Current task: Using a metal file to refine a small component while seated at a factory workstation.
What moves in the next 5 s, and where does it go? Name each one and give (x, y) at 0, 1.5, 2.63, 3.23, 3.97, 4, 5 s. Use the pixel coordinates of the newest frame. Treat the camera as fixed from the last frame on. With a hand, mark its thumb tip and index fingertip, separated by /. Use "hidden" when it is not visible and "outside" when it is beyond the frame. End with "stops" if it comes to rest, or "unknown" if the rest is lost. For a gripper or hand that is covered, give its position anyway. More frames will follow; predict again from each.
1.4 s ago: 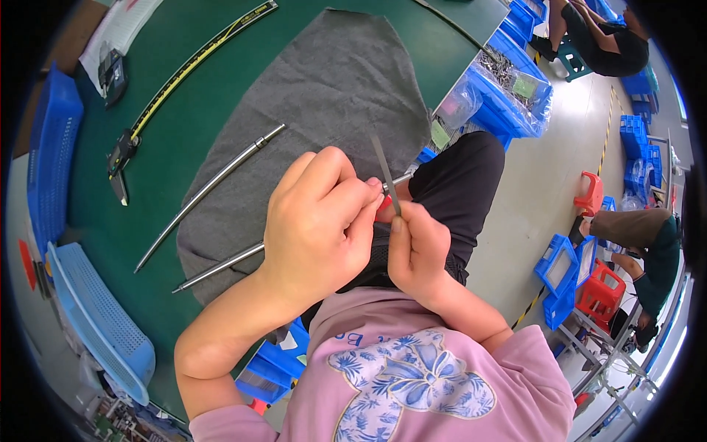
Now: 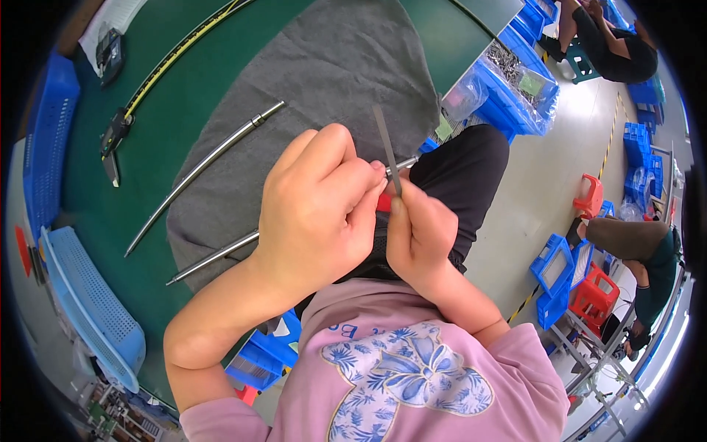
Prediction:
flat metal file: (389, 152) (386, 171) (383, 161) (378, 156) (405, 141) (428, 153) (382, 169)
left hand: (371, 178)/(368, 183) (363, 179)/(361, 182) (363, 172)/(359, 176) (361, 169)/(357, 177) (358, 173)/(355, 175) stops
right hand: (389, 204)/(389, 188) (397, 213)/(396, 201) (397, 215)/(399, 188) (402, 216)/(401, 180) (425, 213)/(423, 178) (429, 210)/(429, 177) (402, 211)/(387, 230)

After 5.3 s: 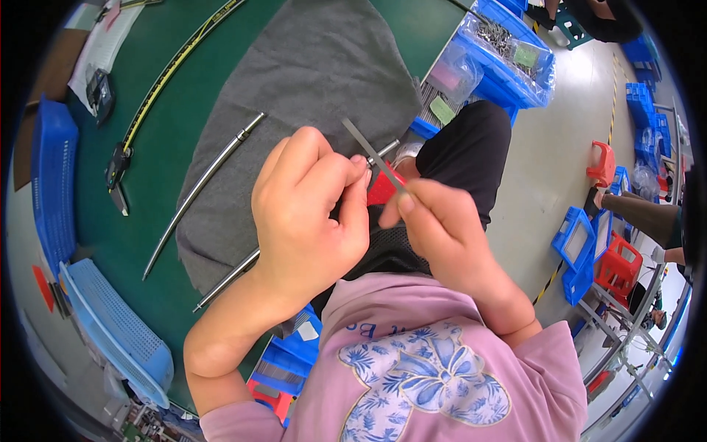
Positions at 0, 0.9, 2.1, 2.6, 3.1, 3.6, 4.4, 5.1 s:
flat metal file: (374, 157) (364, 150) (393, 171) (396, 171) (412, 105) (412, 106) (385, 173) (366, 160)
left hand: (356, 171)/(349, 178) (352, 172)/(346, 179) (348, 173)/(343, 176) (348, 181)/(346, 172) (352, 192)/(352, 184) (355, 197)/(355, 186) (353, 189)/(354, 172) (358, 181)/(353, 187)
right hand: (398, 198)/(388, 220) (389, 196)/(383, 221) (413, 208)/(401, 232) (418, 201)/(396, 224) (387, 154)/(394, 169) (391, 161)/(395, 171) (404, 208)/(398, 220) (388, 200)/(379, 195)

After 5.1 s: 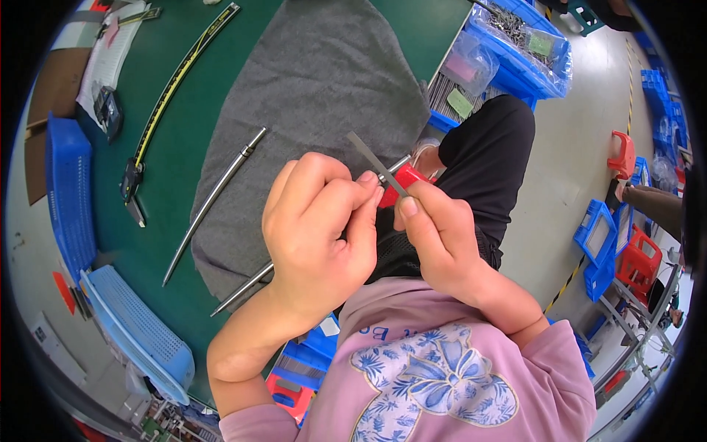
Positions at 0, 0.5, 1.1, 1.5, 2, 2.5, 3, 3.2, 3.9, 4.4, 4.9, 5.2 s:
flat metal file: (379, 166) (372, 161) (377, 164) (373, 159) (379, 163) (383, 167) (391, 176) (379, 165) (389, 165) (385, 169) (428, 173) (412, 173)
steel rod with collar: (265, 271) (266, 273) (268, 276) (267, 276) (268, 275) (268, 277) (269, 278) (267, 278) (271, 280) (270, 280) (265, 284) (257, 291)
right hand: (402, 207)/(393, 202) (400, 202)/(391, 206) (400, 214)/(394, 212) (401, 208)/(397, 211) (410, 198)/(406, 223) (397, 205)/(391, 194) (411, 209)/(406, 214) (404, 201)/(401, 208) (400, 200)/(404, 207) (396, 207)/(394, 198) (433, 206)/(425, 217) (423, 210)/(409, 217)

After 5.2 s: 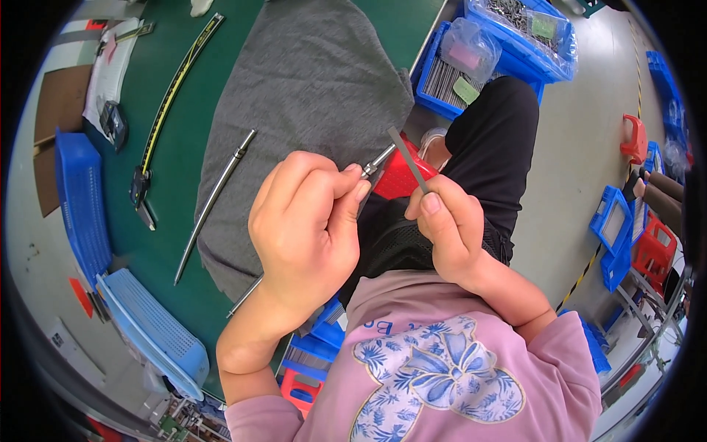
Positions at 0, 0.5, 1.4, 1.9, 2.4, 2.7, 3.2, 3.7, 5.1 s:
flat metal file: (410, 162) (388, 170) (383, 166) (321, 163) (299, 144) (352, 175) (369, 160) (389, 172) (386, 165)
steel rod with collar: (256, 284) (259, 280) (259, 277) (316, 155) (310, 144) (342, 154) (267, 275) stops
left hand: (360, 184)/(348, 187) (359, 180)/(351, 182) (359, 176)/(353, 179) (311, 171)/(299, 177) (310, 158)/(295, 164) (328, 177)/(323, 181) (363, 180)/(355, 187) stops
right hand: (423, 199)/(410, 207) (410, 215)/(405, 223) (427, 208)/(414, 184) (355, 226)/(350, 185) (341, 209)/(334, 168) (385, 216)/(373, 196) (430, 220)/(400, 185) (442, 222)/(414, 191) (417, 196)/(399, 181)

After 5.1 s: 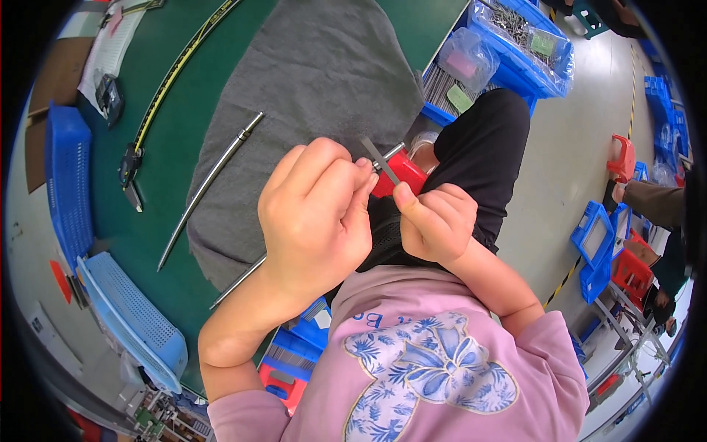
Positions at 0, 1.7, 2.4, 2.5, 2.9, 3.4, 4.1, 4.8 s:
flat metal file: (382, 162) (361, 140) (384, 166) (361, 140) (372, 154) (438, 162) (434, 121) (434, 128)
steel rod with collar: (257, 264) hidden (258, 263) (257, 263) (256, 265) (246, 274) (237, 277) (177, 163)
right hand: (409, 196)/(395, 179) (421, 205)/(392, 170) (423, 209)/(402, 187) (408, 193)/(390, 169) (407, 193)/(394, 177) (432, 196)/(440, 170) (397, 163)/(399, 148) (425, 181)/(420, 157)

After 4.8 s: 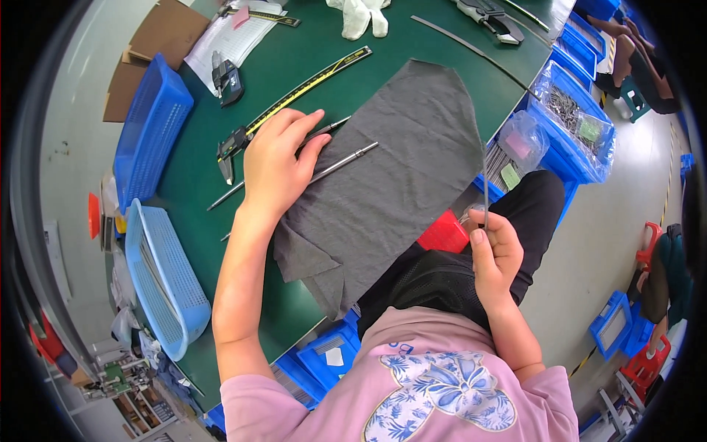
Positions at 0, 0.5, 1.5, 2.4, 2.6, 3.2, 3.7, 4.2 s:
flat metal file: (486, 190) (447, 194) (455, 196) (454, 193) (458, 205) (457, 196) (456, 207) (445, 188)
steel rod with collar: (314, 179) (309, 157) (328, 221) stops
left hand: (324, 140)/(322, 127) (309, 169)/(308, 160) (432, 200)/(433, 191) (437, 200)/(434, 197) (436, 199)/(433, 196) (438, 194)/(433, 193) (434, 200)/(430, 198) (431, 198)/(426, 197)
right hand: (472, 230)/(472, 211) (459, 232)/(458, 205) (466, 239)/(465, 214) (464, 238)/(458, 208) (459, 238)/(455, 212) (458, 234)/(456, 211) (458, 239)/(455, 216) (453, 229)/(450, 209)

